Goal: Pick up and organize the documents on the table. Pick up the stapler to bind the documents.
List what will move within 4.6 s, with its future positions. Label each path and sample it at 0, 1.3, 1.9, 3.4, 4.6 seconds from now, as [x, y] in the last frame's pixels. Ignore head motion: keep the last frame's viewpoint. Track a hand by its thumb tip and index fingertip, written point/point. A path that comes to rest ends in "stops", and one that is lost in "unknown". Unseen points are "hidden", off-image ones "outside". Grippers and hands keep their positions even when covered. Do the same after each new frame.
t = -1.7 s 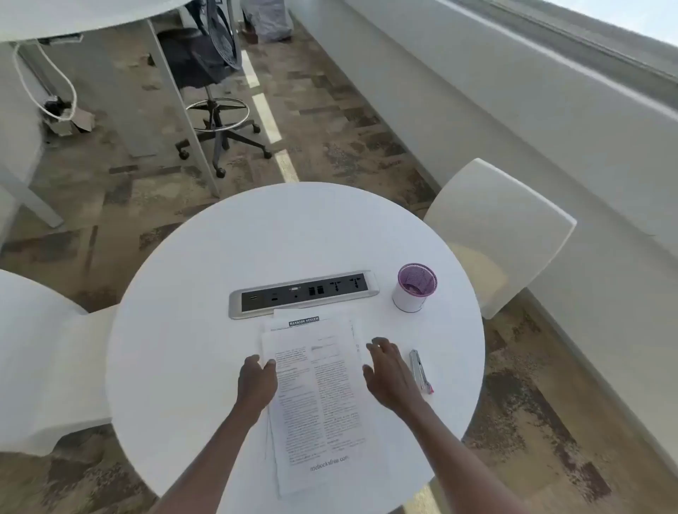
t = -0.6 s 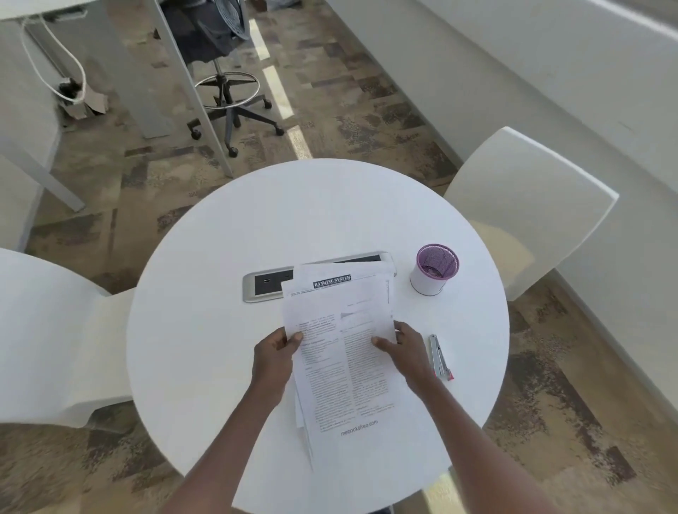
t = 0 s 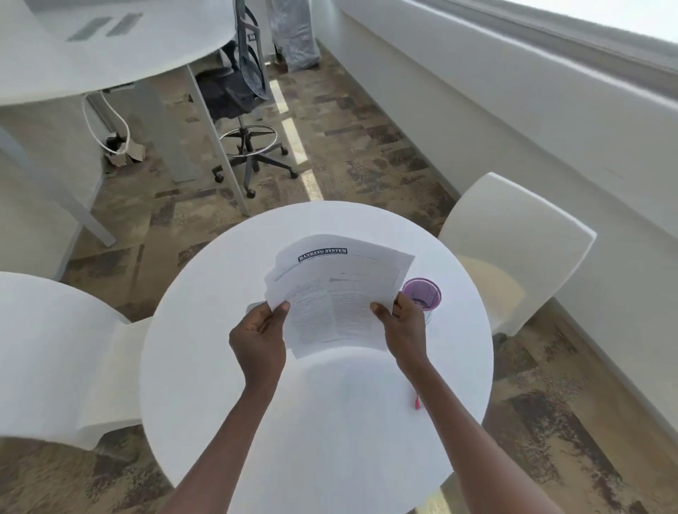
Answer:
stack of printed papers: [335, 299] [330, 303] [294, 306] [299, 311] [306, 334]
left hand: [285, 306]/[288, 312] [285, 273]/[290, 278] [285, 293]/[288, 279] [307, 315]/[298, 309] [315, 341]/[304, 339]
right hand: [375, 309]/[379, 307] [368, 296]/[364, 293] [327, 258]/[327, 296] [331, 306]/[342, 296] [417, 382]/[431, 370]

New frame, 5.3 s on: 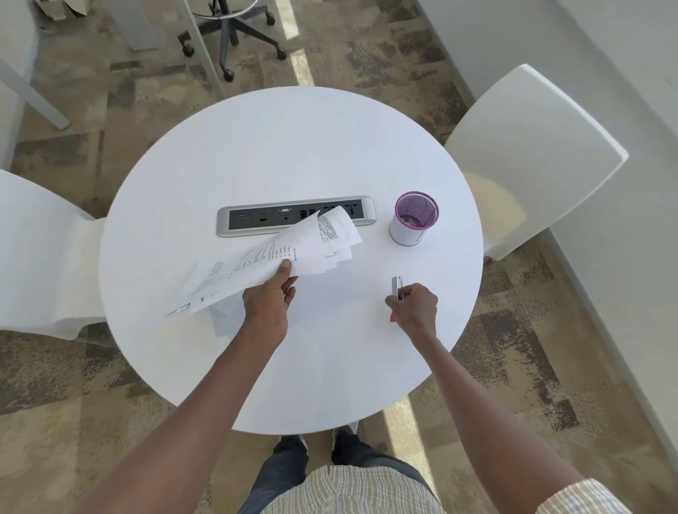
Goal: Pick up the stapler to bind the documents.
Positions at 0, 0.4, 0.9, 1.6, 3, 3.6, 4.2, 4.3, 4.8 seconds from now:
stack of printed papers: [273, 256] [277, 260] [289, 256] [288, 248] [268, 227] [269, 245] [280, 234] [277, 231] [283, 234]
small silver and red stapler: [396, 296] [384, 265] [333, 270] [323, 277] [315, 265] [322, 257] [323, 254] [322, 252] [319, 246]
left hand: [289, 263]/[278, 258] [294, 265]/[287, 259] [300, 264]/[293, 260] [299, 267]/[293, 256] [282, 254]/[281, 245] [291, 244]/[288, 235] [290, 244]/[293, 236] [288, 237]/[295, 236] [297, 233]/[301, 231]
right hand: [395, 304]/[397, 309] [385, 271]/[380, 282] [335, 277]/[334, 287] [318, 280]/[309, 258] [304, 259]/[300, 266] [315, 261]/[314, 238] [312, 258]/[314, 232] [313, 257]/[314, 230] [326, 253]/[311, 229]

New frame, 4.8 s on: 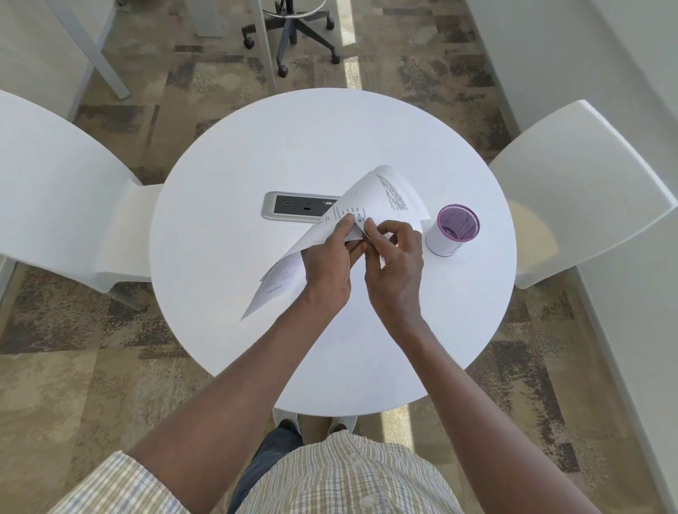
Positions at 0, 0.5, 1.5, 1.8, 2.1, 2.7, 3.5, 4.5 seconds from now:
stack of printed papers: [339, 220] [339, 225] [336, 227] [329, 223] [345, 212] [337, 199] [365, 223] [314, 235]
small silver and red stapler: [371, 237] [376, 244] [391, 255] [384, 244] [382, 232] [356, 214] [356, 251] [307, 263]
left hand: [354, 222]/[355, 221] [353, 229]/[355, 230] [348, 224]/[349, 226] [336, 213]/[341, 218] [332, 234]/[330, 252] [319, 198]/[321, 213] [325, 238]/[331, 227] [293, 250]/[302, 249]
right hand: [376, 245]/[367, 220] [383, 251]/[369, 229] [372, 225]/[384, 237] [364, 217]/[379, 226] [363, 205]/[381, 217] [337, 194]/[344, 203] [348, 241]/[346, 248] [307, 258]/[304, 269]

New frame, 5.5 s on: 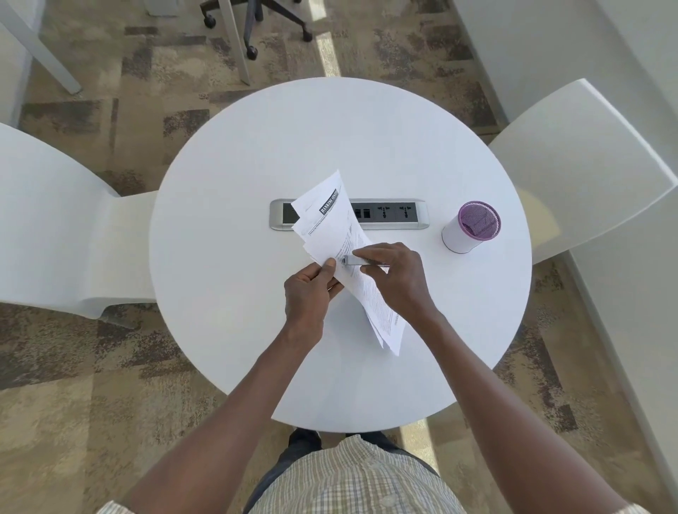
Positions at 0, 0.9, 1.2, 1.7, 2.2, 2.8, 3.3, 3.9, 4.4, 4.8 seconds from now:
stack of printed papers: [350, 254] [377, 276] [377, 276] [370, 277] [350, 255] [381, 293] [363, 297] [359, 294] stops
small silver and red stapler: [363, 261] [378, 260] [381, 260] [384, 269] [357, 303] [420, 321] [425, 315] [417, 308] [414, 301] [415, 296]
left hand: [333, 263]/[342, 263] [352, 258]/[361, 257] [355, 257]/[363, 255] [348, 257]/[349, 252] [356, 242]/[358, 238] [407, 286]/[406, 283] [401, 300]/[405, 300] [403, 297]/[411, 301] stops
right hand: [367, 268]/[356, 251] [387, 264]/[373, 250] [388, 262]/[378, 249] [382, 278]/[377, 268] [351, 295]/[345, 284] [424, 315]/[420, 315] [422, 317]/[418, 315] [419, 302]/[411, 317] [413, 302]/[416, 318] [419, 299]/[419, 310]

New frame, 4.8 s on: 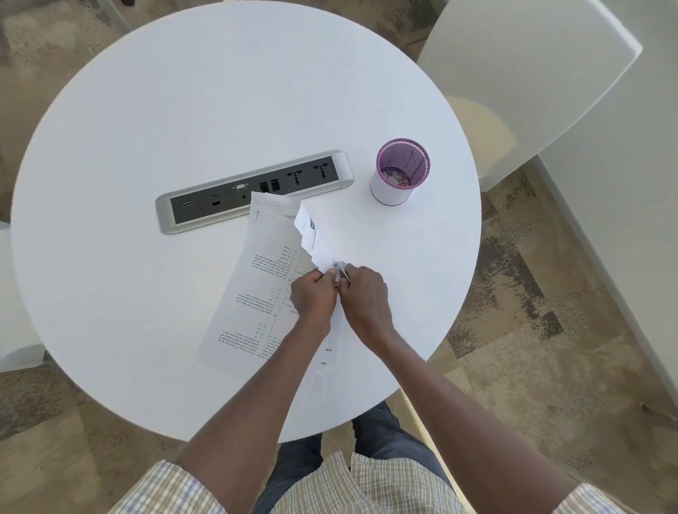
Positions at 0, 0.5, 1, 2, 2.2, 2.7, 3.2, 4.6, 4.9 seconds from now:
stack of printed papers: [278, 288] [278, 288] [276, 291] [277, 295] [275, 297] [273, 301] [272, 301] [266, 298] [266, 298]
small silver and red stapler: [344, 276] [348, 281] [346, 284] [349, 289] [347, 289] [352, 289] [344, 285] [337, 299] [336, 299]
left hand: [333, 273]/[341, 275] [331, 275]/[338, 278] [330, 278]/[336, 283] [330, 274]/[335, 276] [329, 277]/[334, 279] [324, 283]/[325, 285] [320, 282]/[320, 277] stops
right hand: [350, 277]/[350, 291] [348, 276]/[343, 288] [347, 276]/[346, 293] [352, 288]/[345, 272] [349, 290]/[342, 273] [354, 290]/[350, 275] [347, 290]/[340, 273] [338, 292]/[328, 285] [334, 286]/[329, 286]

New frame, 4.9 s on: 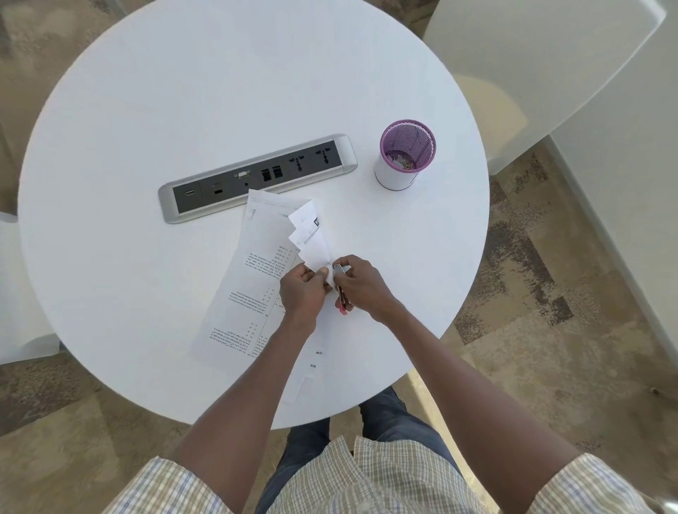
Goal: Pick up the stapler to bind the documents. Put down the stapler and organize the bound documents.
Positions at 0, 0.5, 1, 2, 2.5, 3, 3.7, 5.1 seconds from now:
stack of printed papers: [271, 286] [272, 286] [271, 286] [267, 290] [262, 292] [261, 295] [264, 301] [212, 308]
small silver and red stapler: [341, 286] [346, 284] [361, 263] [390, 254] [399, 263] stops
left hand: [324, 272]/[325, 268] [324, 272]/[325, 266] [323, 272]/[325, 264] [317, 274]/[318, 269] [311, 273]/[313, 270] [307, 275]/[310, 274] [306, 277]/[308, 279] [161, 265]/[196, 250]
right hand: [339, 274]/[334, 273] [348, 275]/[340, 273] [365, 270]/[361, 268] [395, 263]/[391, 258] [328, 265]/[322, 260] [323, 267]/[319, 270] [331, 267]/[325, 272] [256, 284]/[261, 276]

